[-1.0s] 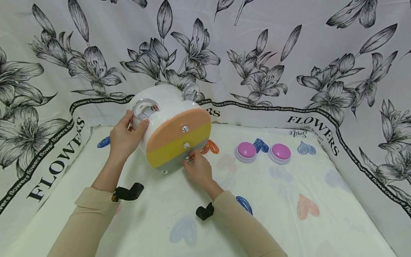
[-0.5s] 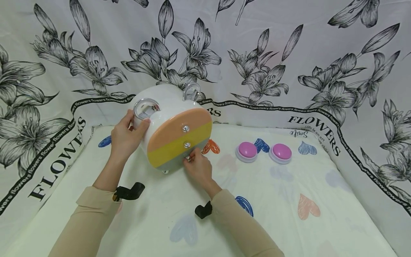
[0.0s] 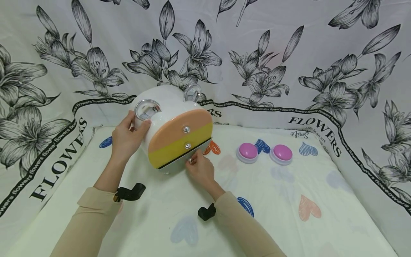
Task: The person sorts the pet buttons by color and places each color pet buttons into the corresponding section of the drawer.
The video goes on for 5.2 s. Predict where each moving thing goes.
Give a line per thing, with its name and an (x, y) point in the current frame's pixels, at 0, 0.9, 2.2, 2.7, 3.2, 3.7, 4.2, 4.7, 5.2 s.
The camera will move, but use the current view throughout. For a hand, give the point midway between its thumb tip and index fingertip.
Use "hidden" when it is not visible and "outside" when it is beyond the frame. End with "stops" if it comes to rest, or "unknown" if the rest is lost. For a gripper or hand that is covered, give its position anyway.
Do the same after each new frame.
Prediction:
gray-green drawer: (184, 160) (189, 162) (194, 168) (196, 169) stops
right hand: (185, 162) (193, 171) (202, 182) (205, 187) (206, 191) (207, 192) (210, 192) (230, 178) (249, 158)

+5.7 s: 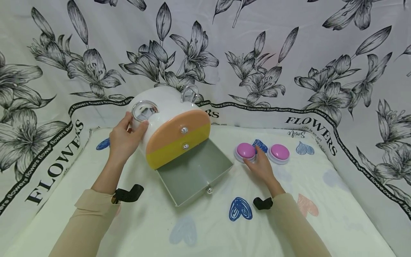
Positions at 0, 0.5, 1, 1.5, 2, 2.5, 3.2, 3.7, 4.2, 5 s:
pink pet button: (245, 152) (245, 152) (245, 152) (245, 150) (242, 145) (228, 146) (200, 161) (190, 167) stops
right hand: (247, 153) (245, 151) (244, 152) (244, 149) (241, 144) (226, 146) (197, 161) (186, 166) (184, 165) (186, 161)

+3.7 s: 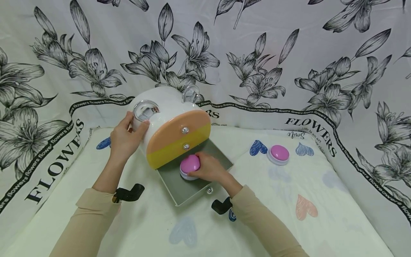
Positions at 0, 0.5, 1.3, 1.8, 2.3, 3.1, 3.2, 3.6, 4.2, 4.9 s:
right hand: (186, 166) (184, 165) (187, 161) (209, 148) (248, 133) (278, 146) (278, 147) (279, 152) (279, 154) (277, 148)

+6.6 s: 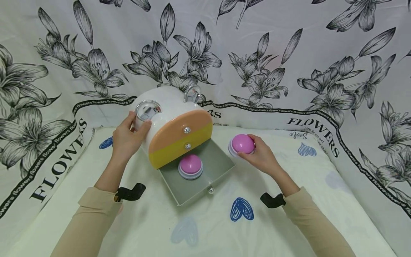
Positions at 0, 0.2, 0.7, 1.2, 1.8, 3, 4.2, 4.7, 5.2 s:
pink pet button: (241, 146) (236, 148) (222, 156) (214, 163) (208, 168) (207, 171) stops
right hand: (240, 145) (234, 148) (219, 156) (208, 163) (204, 167) (203, 170) (213, 163) (220, 180) (211, 191)

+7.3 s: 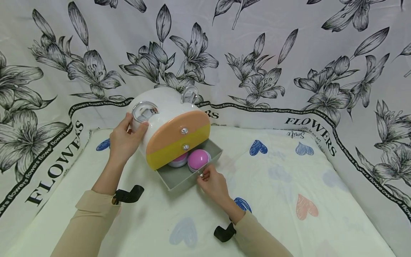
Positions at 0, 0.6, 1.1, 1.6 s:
right hand: (196, 178) (189, 169) (184, 164) unknown

